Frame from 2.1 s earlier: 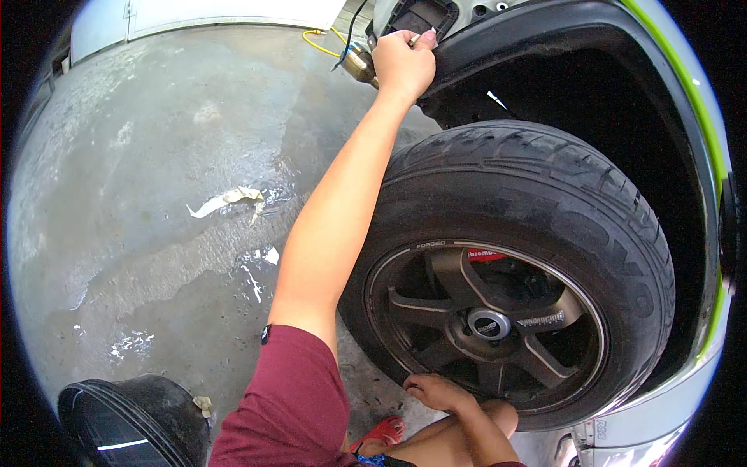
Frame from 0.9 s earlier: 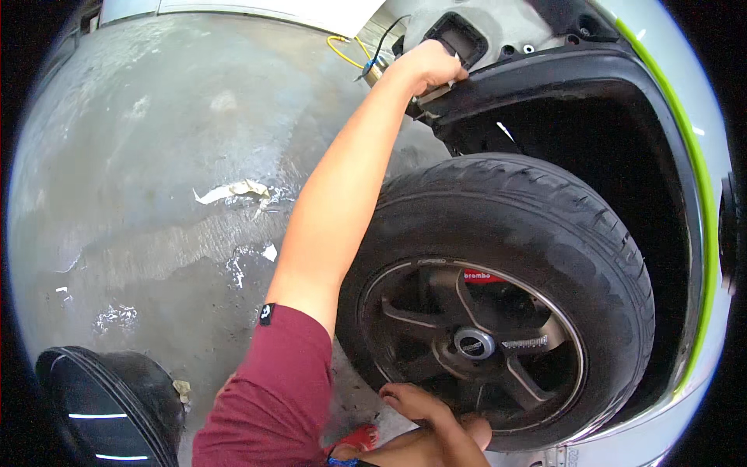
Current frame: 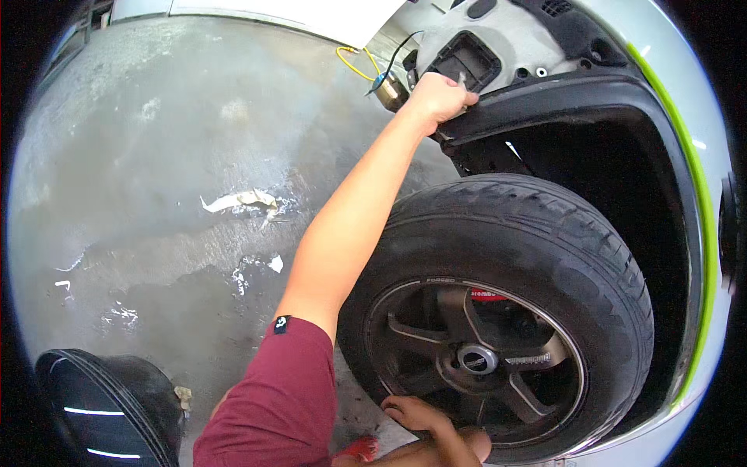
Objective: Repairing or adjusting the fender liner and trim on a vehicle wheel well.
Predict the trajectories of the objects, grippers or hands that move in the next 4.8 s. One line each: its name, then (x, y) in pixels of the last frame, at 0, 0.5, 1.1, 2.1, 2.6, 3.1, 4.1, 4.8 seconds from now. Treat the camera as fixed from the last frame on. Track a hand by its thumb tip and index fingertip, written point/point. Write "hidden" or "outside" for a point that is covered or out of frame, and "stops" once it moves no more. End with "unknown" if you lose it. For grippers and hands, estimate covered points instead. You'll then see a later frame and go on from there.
strip of off-white masking tape: (463, 79) (462, 82) hidden (459, 111) stops

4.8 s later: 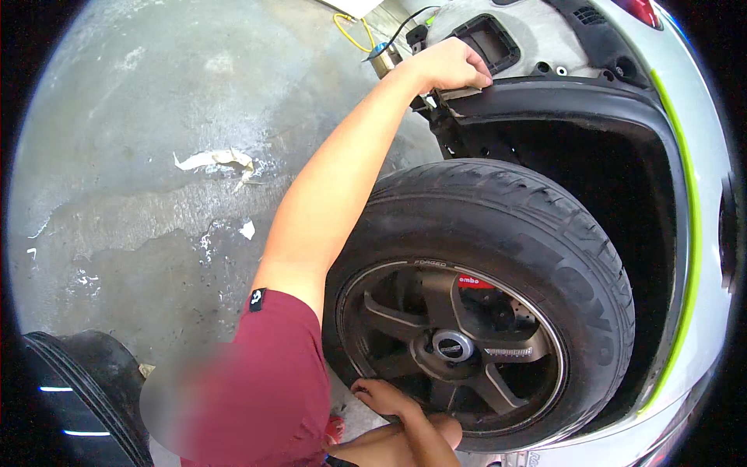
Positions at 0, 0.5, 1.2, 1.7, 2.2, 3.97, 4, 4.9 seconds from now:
left hand: (486, 85)/(484, 81) (484, 81)/(484, 78) (480, 80)/(474, 79) (486, 82)/(480, 82) (484, 80)/(472, 82) stops

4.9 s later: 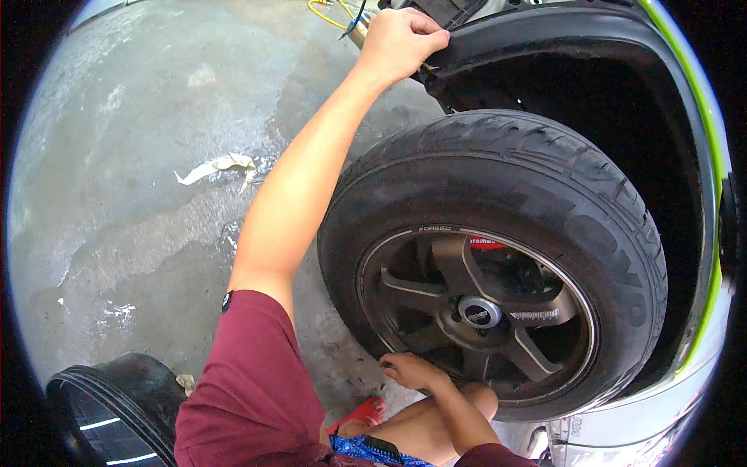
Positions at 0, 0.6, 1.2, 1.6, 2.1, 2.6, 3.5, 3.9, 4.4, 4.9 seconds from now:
left hand: (449, 38)/(440, 32) (447, 39)/(438, 36) (440, 40)/(431, 39) (445, 37)/(430, 30) (422, 24)/(417, 31) (440, 32)/(434, 36) (436, 20)/(433, 31) (442, 33)/(436, 38) (442, 33)/(436, 28) (439, 35)/(436, 40)

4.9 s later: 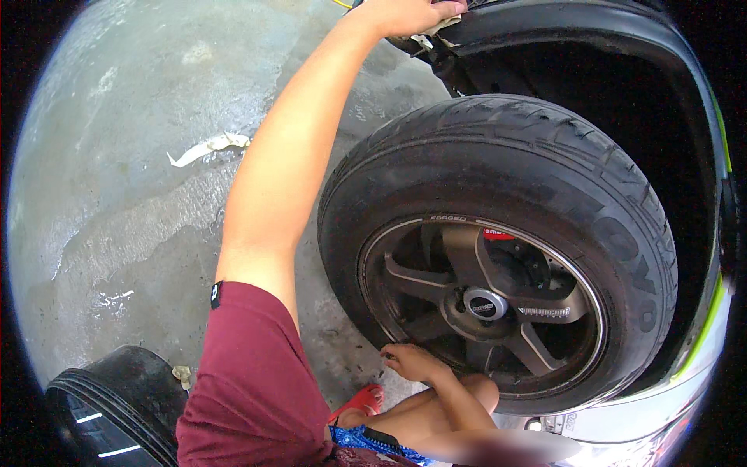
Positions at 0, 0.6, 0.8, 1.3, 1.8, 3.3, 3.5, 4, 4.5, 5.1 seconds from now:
left hand: (460, 10)/(455, 15) (464, 8)/(463, 3) outside (471, 8)/(462, 15) (464, 9)/(465, 6) (465, 13)/(460, 5) (464, 7)/(454, 3) (461, 12)/(470, 12) (465, 19)/(453, 17) (449, 4)/(436, 15)

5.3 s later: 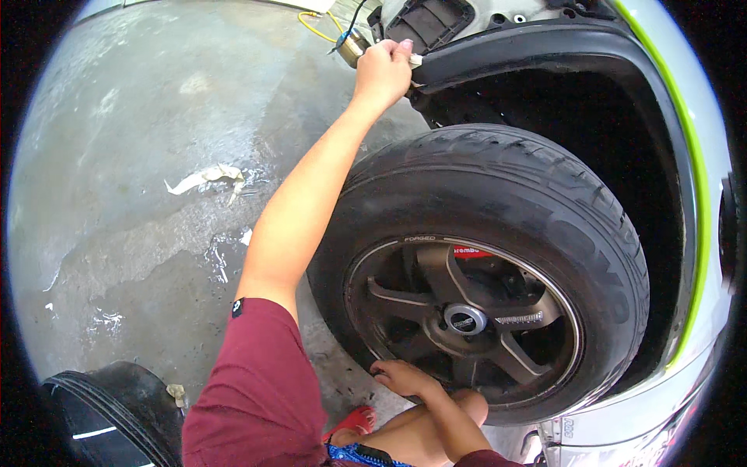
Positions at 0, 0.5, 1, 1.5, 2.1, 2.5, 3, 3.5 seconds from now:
left hand: (409, 42)/(402, 56) (423, 55)/(408, 61) (414, 49)/(404, 55) (396, 30)/(391, 48) (405, 55)/(393, 57) (341, 45)/(347, 41) (359, 69)/(372, 68) (358, 39)/(363, 67)

